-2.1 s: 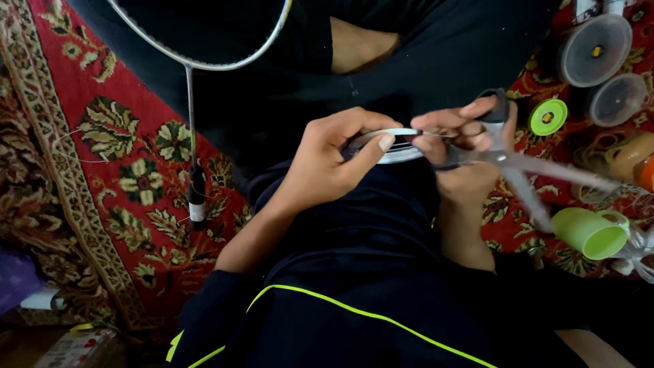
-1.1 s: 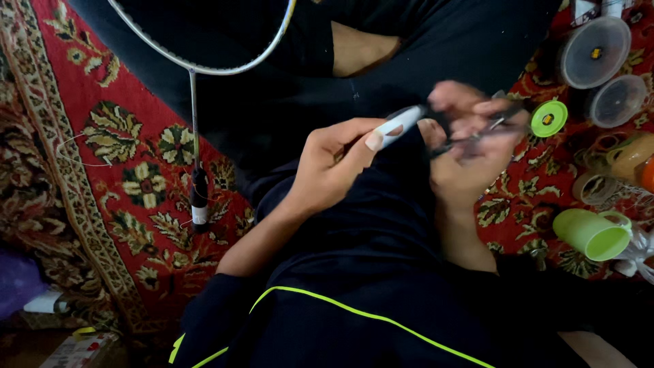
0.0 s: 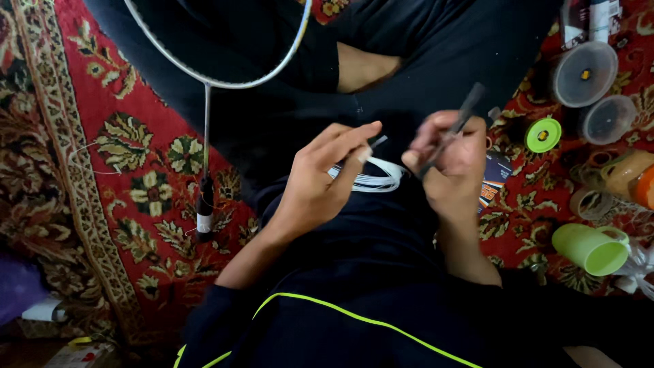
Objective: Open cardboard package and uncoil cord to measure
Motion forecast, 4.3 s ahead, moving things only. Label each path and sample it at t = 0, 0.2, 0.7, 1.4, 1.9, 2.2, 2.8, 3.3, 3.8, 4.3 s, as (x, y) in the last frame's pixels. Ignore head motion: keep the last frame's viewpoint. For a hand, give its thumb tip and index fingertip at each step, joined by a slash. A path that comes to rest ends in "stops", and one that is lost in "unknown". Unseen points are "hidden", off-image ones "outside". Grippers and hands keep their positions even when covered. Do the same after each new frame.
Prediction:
coil of white racket string: (368, 174) (365, 169) (370, 160) (368, 158) (378, 182) (393, 169) (393, 167) (382, 169) (375, 162) (387, 155)
black-handled scissors: (452, 133) (448, 180) (391, 159) (388, 149) (430, 158) (486, 131) (483, 128) (462, 133) (496, 97) (477, 92)
left hand: (364, 147)/(379, 127) (358, 142)/(371, 131) (367, 150)/(372, 128) (366, 148)/(372, 129) (373, 149)/(381, 126) (359, 161)/(379, 136) (369, 170)/(374, 146) (367, 161)/(373, 139) (352, 146)/(360, 133) (367, 139)/(370, 121)
right hand: (399, 150)/(443, 120) (393, 203)/(420, 172) (382, 178)/(410, 185) (386, 184)/(406, 186) (390, 170)/(428, 140) (424, 146)/(466, 128) (421, 153)/(456, 132) (406, 157)/(443, 129) (471, 119)/(516, 135) (452, 114)/(488, 93)

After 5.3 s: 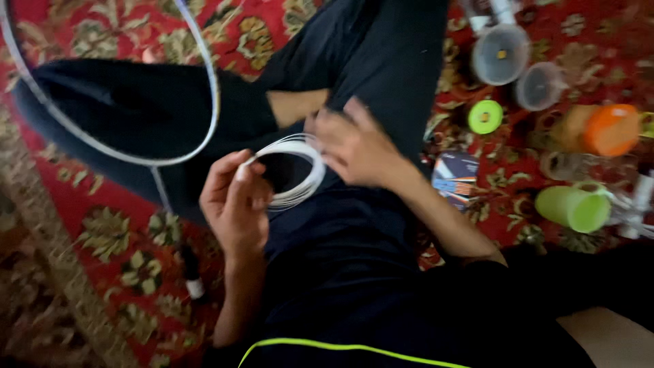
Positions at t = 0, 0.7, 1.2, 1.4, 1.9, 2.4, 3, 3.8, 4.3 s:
coil of white racket string: (287, 173) (306, 180) (309, 187) (305, 184) (311, 198) (314, 198) (315, 205) (311, 206) (317, 140)
left hand: (246, 169)/(244, 153) (289, 172)/(289, 154) (296, 181)/(299, 164) (295, 187)/(289, 165) (312, 198)/(312, 191) (298, 193)/(299, 180) (316, 190)/(316, 179) (301, 186)/(305, 179) (321, 184)/(306, 163)
right hand: (322, 157)/(307, 142) (336, 160)/(314, 142) (335, 156)/(326, 153) (338, 165)/(335, 139) (330, 186)/(328, 182) (335, 186)/(336, 177) (318, 192)/(318, 183) (331, 181)/(331, 182) (321, 173)/(346, 175)

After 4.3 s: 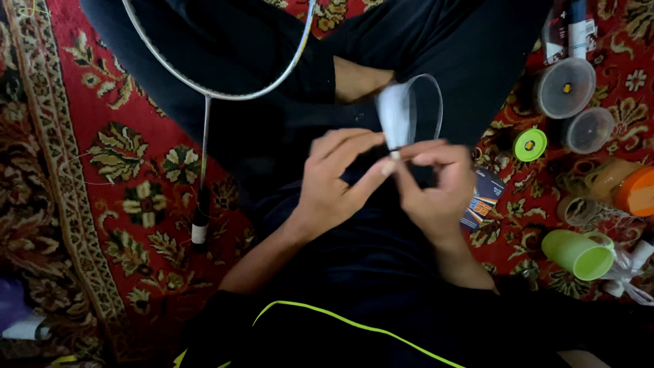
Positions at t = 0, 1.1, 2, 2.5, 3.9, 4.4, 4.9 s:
coil of white racket string: (401, 119) (379, 179) (377, 173) (376, 189) (372, 181) (371, 187) (377, 178)
left hand: (393, 164)/(384, 139) (363, 147)/(375, 170) (375, 164)/(374, 152) (377, 159)/(373, 150) (366, 150)/(366, 138) (375, 154)/(379, 149) (381, 157)/(388, 146)
right hand: (388, 154)/(416, 162) (390, 154)/(375, 128) (391, 175)/(401, 133) (394, 193)/(385, 155) (417, 177)/(415, 191) (425, 168)/(412, 180) (398, 160)/(390, 150)

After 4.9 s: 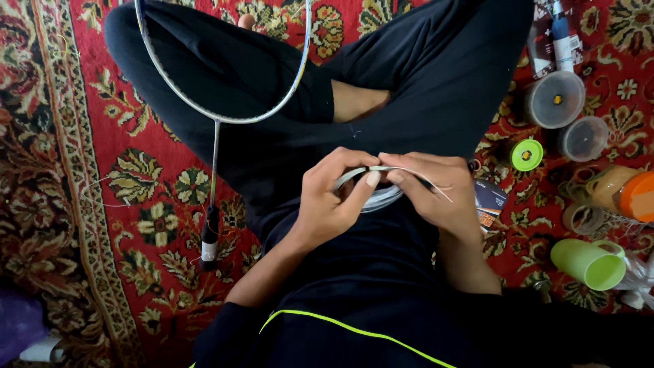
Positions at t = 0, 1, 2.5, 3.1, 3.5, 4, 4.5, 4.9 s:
coil of white racket string: (370, 188) (380, 178) (378, 173) (378, 171) (405, 180) (398, 157) (389, 145) (399, 148)
black-handled scissors: hidden hidden hidden hidden hidden (505, 161) (477, 137) (489, 143)
left hand: (372, 168)/(378, 158) (343, 166)/(338, 166) (344, 161)/(339, 162) (340, 159)/(341, 160) (374, 163)/(370, 163) (371, 144)/(360, 142) (358, 140)/(341, 134) (383, 142)/(370, 134)
right hand: (389, 171)/(381, 162) (411, 175)/(412, 165) (409, 174)/(414, 167) (412, 174)/(418, 171) (425, 176)/(426, 168) (529, 143)/(525, 133) (433, 145)/(434, 136) (540, 126)/(535, 127)

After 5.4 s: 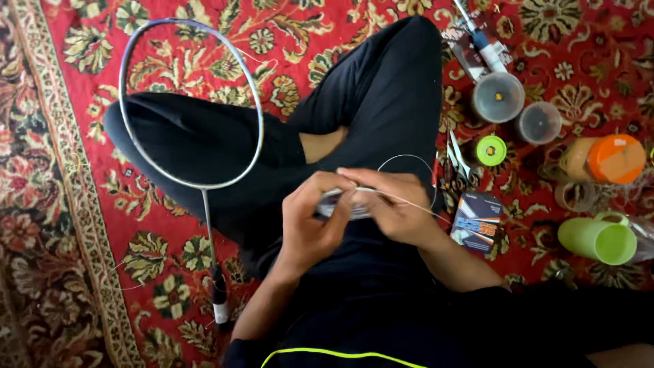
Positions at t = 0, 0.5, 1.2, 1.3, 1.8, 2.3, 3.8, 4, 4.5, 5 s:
coil of white racket string: (347, 202) (344, 187) (343, 188) (338, 204) (338, 192) (340, 193) (330, 193) (335, 209) (336, 202) (335, 195)
left hand: (353, 189)/(351, 189) (310, 182)/(309, 180) (308, 187)/(309, 186) (349, 202)/(344, 197) (306, 192)/(304, 188) (313, 193)/(313, 193) (294, 195)/(291, 194) (334, 203)/(331, 199) (320, 203)/(316, 201) (297, 195)/(296, 193)
right hand: (352, 195)/(342, 170) (365, 199)/(368, 173) (375, 183)/(381, 172) (359, 210)/(364, 191) (370, 186)/(374, 174) (369, 188)/(371, 186) (365, 188)/(368, 182) (349, 200)/(350, 194) (353, 205)/(361, 159) (369, 181)/(371, 170)

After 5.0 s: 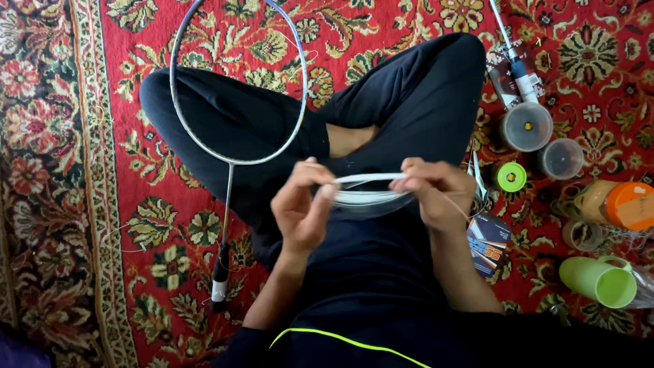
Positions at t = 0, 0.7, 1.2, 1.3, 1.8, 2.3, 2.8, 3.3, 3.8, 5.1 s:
coil of white racket string: (370, 191) (371, 198) (350, 185) (340, 172) (357, 173) (352, 171) (364, 201) (373, 204) (357, 205) (363, 190)
left hand: (334, 185)/(334, 183) (362, 191)/(360, 185) (327, 175)/(327, 167) (326, 168)/(329, 159) (327, 164)/(327, 147) (306, 158)/(312, 152) (365, 207)/(366, 198) (374, 214)/(372, 210) (361, 206)/(363, 203) (353, 188)/(356, 187)
right hand: (404, 182)/(407, 172) (380, 218)/(396, 154) (425, 174)/(403, 133) (438, 172)/(410, 168) (517, 179)/(454, 211) (403, 185)/(386, 215) (442, 208)/(416, 177) (389, 159)/(378, 174) (397, 180)/(396, 187) (381, 182)/(364, 159)

